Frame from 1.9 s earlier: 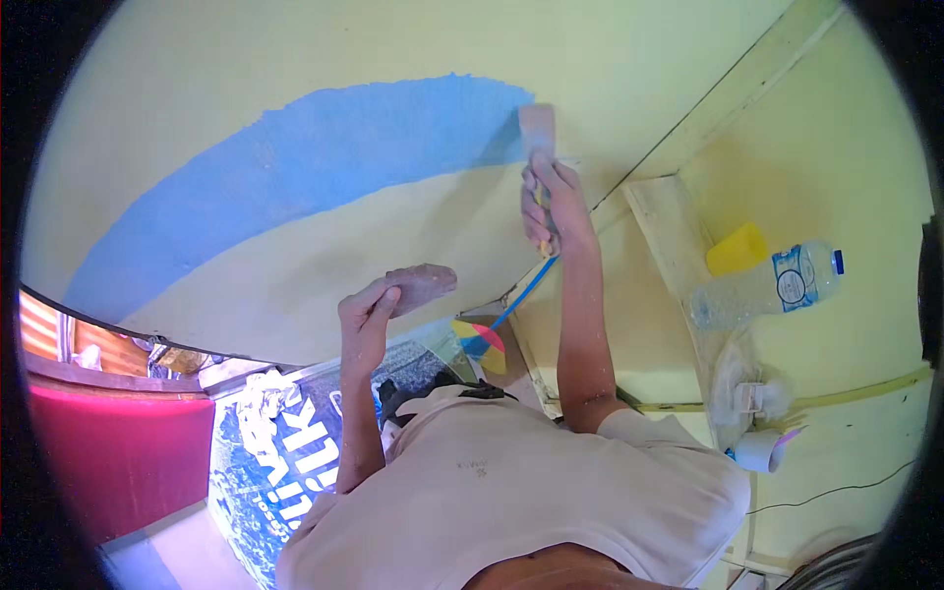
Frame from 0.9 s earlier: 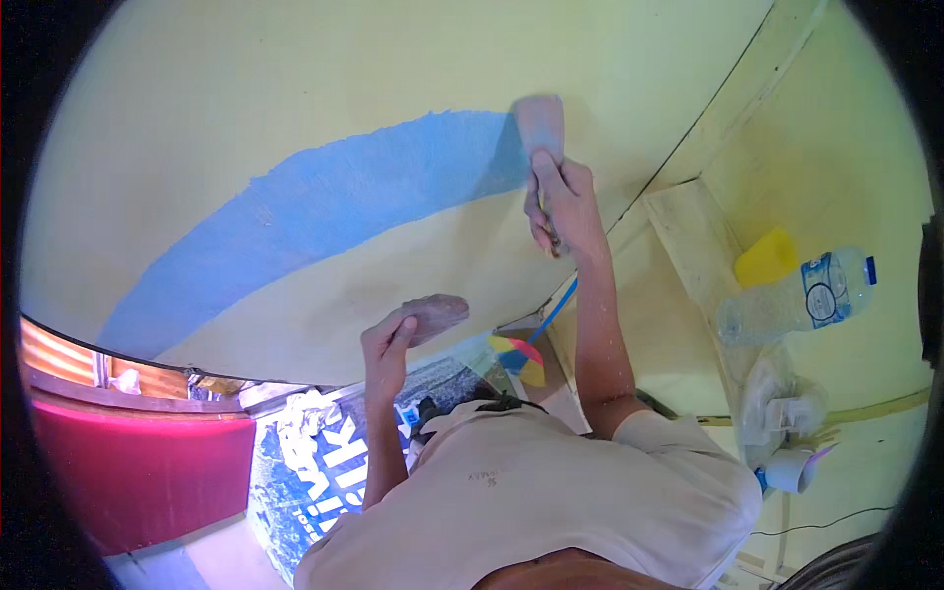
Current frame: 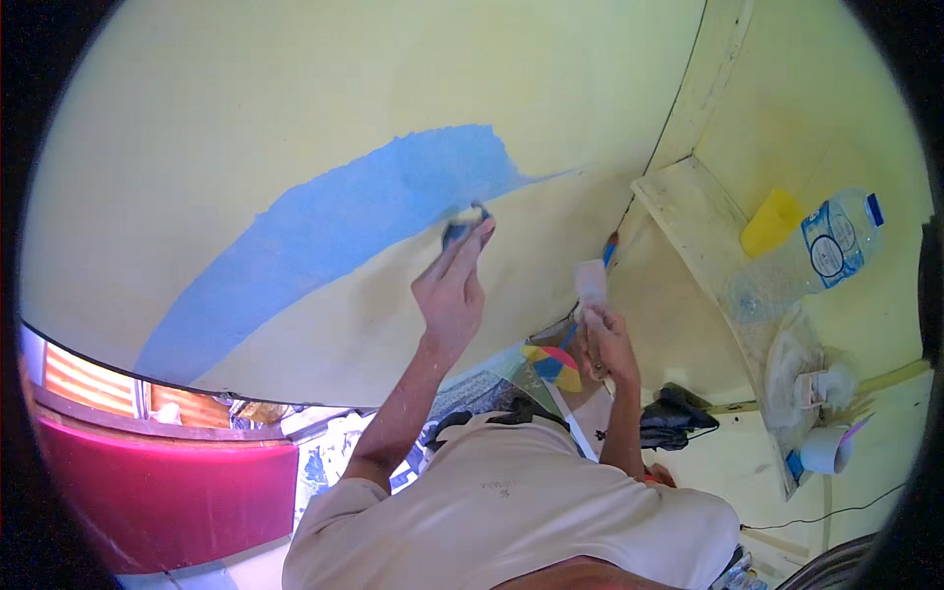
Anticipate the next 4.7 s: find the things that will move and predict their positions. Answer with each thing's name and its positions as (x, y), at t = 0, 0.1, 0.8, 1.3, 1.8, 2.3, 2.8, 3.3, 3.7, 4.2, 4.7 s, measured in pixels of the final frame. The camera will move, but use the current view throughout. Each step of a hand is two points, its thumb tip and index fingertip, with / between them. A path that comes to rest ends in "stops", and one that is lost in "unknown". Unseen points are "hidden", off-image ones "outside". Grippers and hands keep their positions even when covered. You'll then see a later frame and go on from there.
putty knife with yellow handle: (594, 314) (599, 307) (518, 206) (484, 228) (502, 224) (526, 187) (530, 192) (534, 187) (529, 177) (538, 183) (532, 178)
folded piece of sandpaper: (466, 224) (449, 280) (385, 375) (430, 400) (397, 382) (448, 353) (472, 341) stops
left hand: (463, 252)/(482, 222) (439, 298)/(446, 280) (374, 371)/(380, 364) (415, 396)/(424, 394) (381, 376)/(392, 377) (432, 345)/(442, 344) (460, 331)/(467, 336) (464, 336)/(470, 338) stops
right hand: (587, 313)/(579, 314) (593, 312)/(587, 302) (515, 238)/(521, 198) (507, 231)/(483, 223) (509, 220)/(492, 215) (528, 176)/(512, 191) (530, 185)/(516, 200) (535, 180)/(523, 196) (527, 170)/(516, 189) (537, 176)/(527, 195) (531, 171)/(520, 189)

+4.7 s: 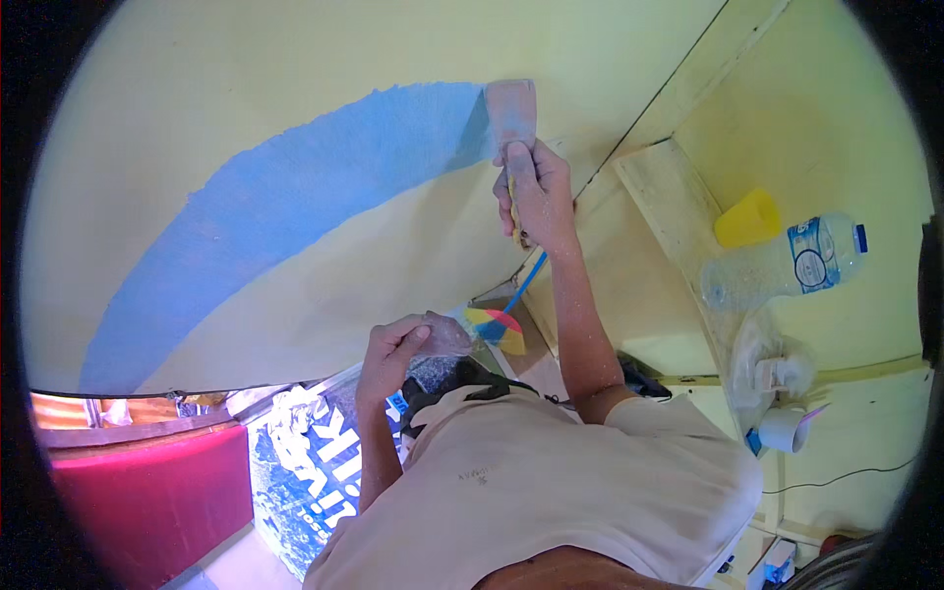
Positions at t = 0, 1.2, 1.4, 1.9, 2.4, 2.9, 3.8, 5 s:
putty knife with yellow handle: (515, 153) (516, 157) (513, 153) (506, 144) (504, 164) (506, 175) (477, 181) (392, 185)
folded piece of sandpaper: (441, 335) (432, 329) (432, 327) (433, 324) (429, 328) (421, 343) (399, 366) (350, 383)
left hand: (428, 330)/(438, 328) (419, 324)/(424, 327) (419, 321)/(424, 324) (417, 323)/(424, 325) (412, 328)/(420, 327) (406, 339)/(414, 336) (381, 363)/(393, 359) (329, 381)/(339, 379)
right hand: (516, 145)/(499, 164) (515, 146)/(502, 168) (513, 140)/(498, 164) (506, 131)/(491, 159) (502, 146)/(492, 174) (504, 154)/(492, 183) (471, 158)/(465, 186) (383, 168)/(384, 201)

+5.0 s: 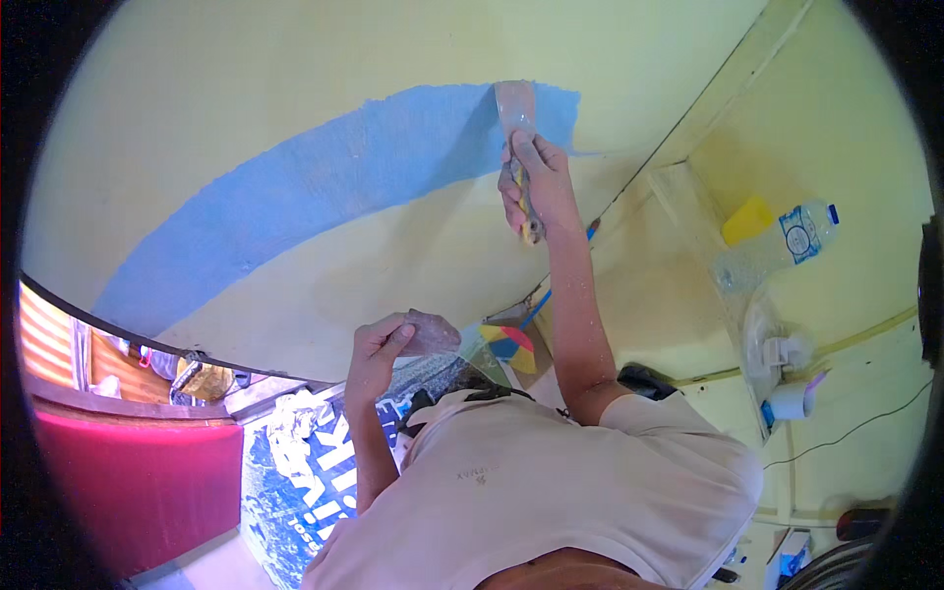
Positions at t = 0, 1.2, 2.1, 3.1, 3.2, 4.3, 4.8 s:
putty knife with yellow handle: (521, 150) (498, 163) (500, 168) (488, 165) (488, 162) (492, 170) (493, 161)
folded piece of sandpaper: (429, 333) (389, 355) (397, 359) (397, 351) (397, 347) (405, 344) (393, 343)
left hand: (410, 329)/(417, 331) (372, 345)/(385, 339) (379, 350)/(392, 344) (381, 342)/(392, 336) (382, 340)/(393, 336) (388, 336)/(400, 331) (375, 336)/(388, 329)
right hand: (519, 136)/(508, 162) (498, 146)/(489, 173) (497, 144)/(487, 174) (489, 144)/(474, 174) (489, 144)/(475, 174) (492, 149)/(478, 178) (489, 141)/(470, 163)

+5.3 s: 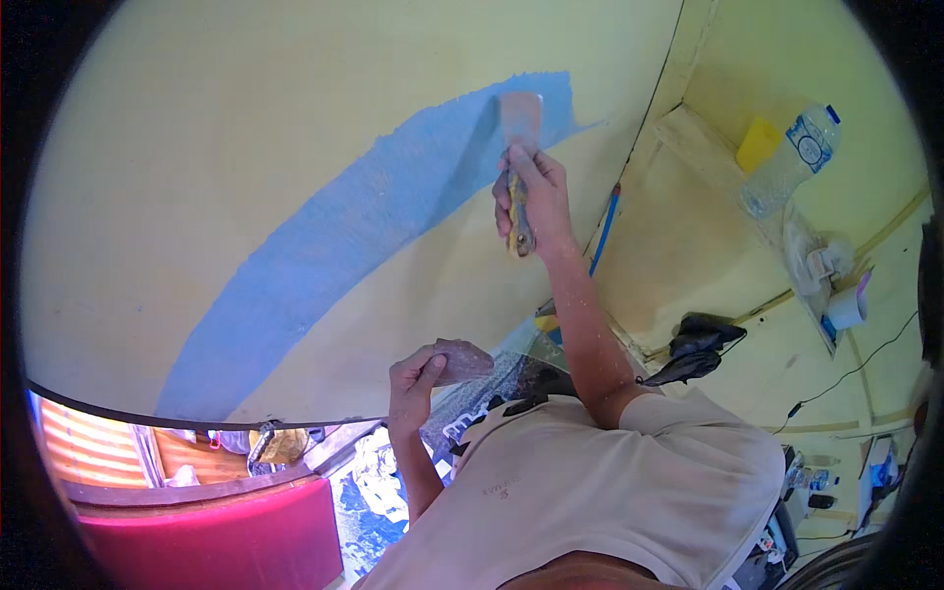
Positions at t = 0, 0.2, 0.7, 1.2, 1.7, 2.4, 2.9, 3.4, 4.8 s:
putty knife with yellow handle: (519, 164) (487, 175) (510, 153) (527, 157) (530, 153) (534, 148) (540, 164) (582, 254) (580, 126)
folded piece of sandpaper: (462, 360) (464, 361) (458, 363) (452, 363) (460, 358) (478, 347) (486, 344) (524, 87) (526, 265)
left hand: (442, 358)/(453, 348) (445, 358)/(455, 348) (433, 359)/(445, 352) (431, 359)/(440, 353) (437, 354)/(448, 348) (455, 342)/(462, 336) (464, 337)/(472, 333) (524, 127)/(553, 99) (519, 268)/(520, 258)
right hand: (512, 148)/(501, 169) (480, 162)/(473, 183) (501, 140)/(493, 161) (526, 138)/(518, 164) unknown

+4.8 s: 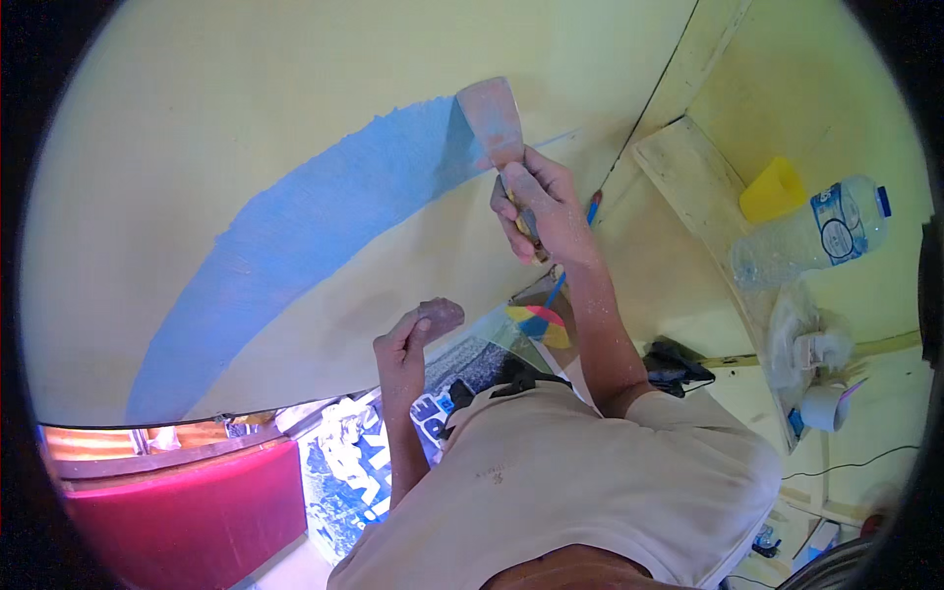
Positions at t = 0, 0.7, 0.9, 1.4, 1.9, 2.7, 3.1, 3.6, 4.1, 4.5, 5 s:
putty knife with yellow handle: (507, 165) (524, 161) (523, 164) (516, 165) (514, 167) (509, 180) (498, 192) (470, 225) (469, 330) (449, 372) (509, 216)
folded piece of sandpaper: (438, 317) (440, 315) (441, 316) (434, 316) (431, 320) (423, 339) (419, 352) (404, 355) (387, 376) (380, 375) (349, 377)
left hand: (428, 321)/(433, 308) (428, 317)/(435, 305) (430, 315)/(436, 303) (422, 317)/(428, 307) (421, 321)/(429, 307) (413, 344)/(420, 331) (406, 355)/(416, 341) (387, 356)/(395, 343) (370, 386)/(373, 363) (372, 391)/(377, 371) (335, 379)/(340, 358)
right hand: (513, 168)/(489, 172) (527, 163)/(504, 170) (524, 166)/(501, 172) (518, 167)/(496, 173) (520, 168)/(499, 177) (510, 173)/(488, 179) (501, 179)/(480, 186) (466, 243)/(455, 247) (461, 365)/(466, 355) (453, 378)/(461, 373) (493, 247)/(514, 208)

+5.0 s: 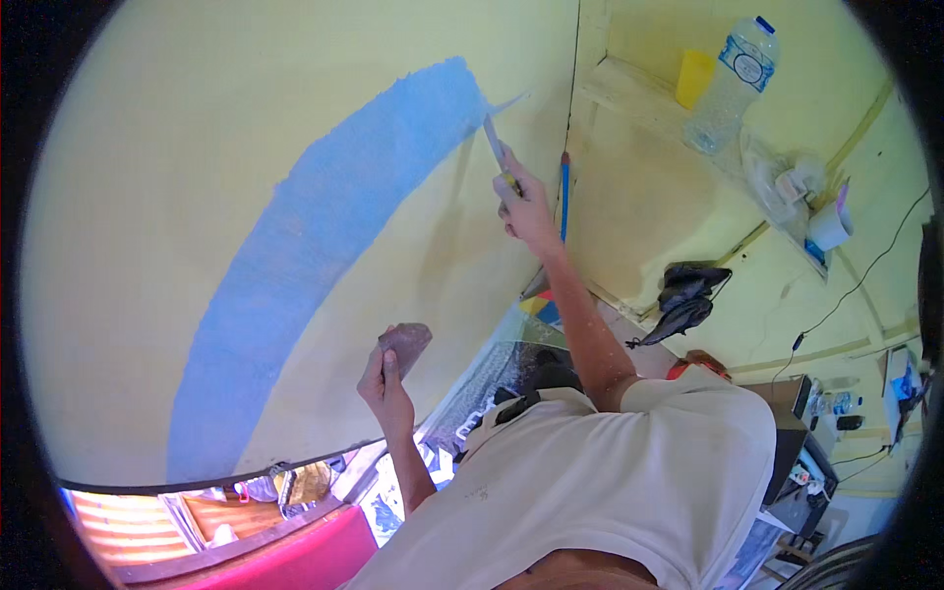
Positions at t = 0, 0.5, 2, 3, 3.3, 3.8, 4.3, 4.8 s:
putty knife with yellow handle: (501, 159) (499, 146) (502, 144) stops
folded piece of sandpaper: (404, 347) (397, 344) (417, 304) (418, 307) (418, 308) (417, 309) (417, 305) (408, 313)
left hand: (391, 351)/(391, 332) (381, 346)/(381, 331) (403, 302)/(403, 291) (400, 308)/(400, 295) (400, 309)/(399, 294) (399, 311)/(396, 297) (399, 308)/(399, 293) (391, 315)/(391, 299)
right hand: (498, 187)/(502, 155) (487, 159)/(499, 129) (493, 159)/(499, 134) (495, 149)/(501, 126) (494, 152)/(500, 130) (500, 146)/(508, 126) (496, 145)/(506, 125) (504, 160)/(512, 119)

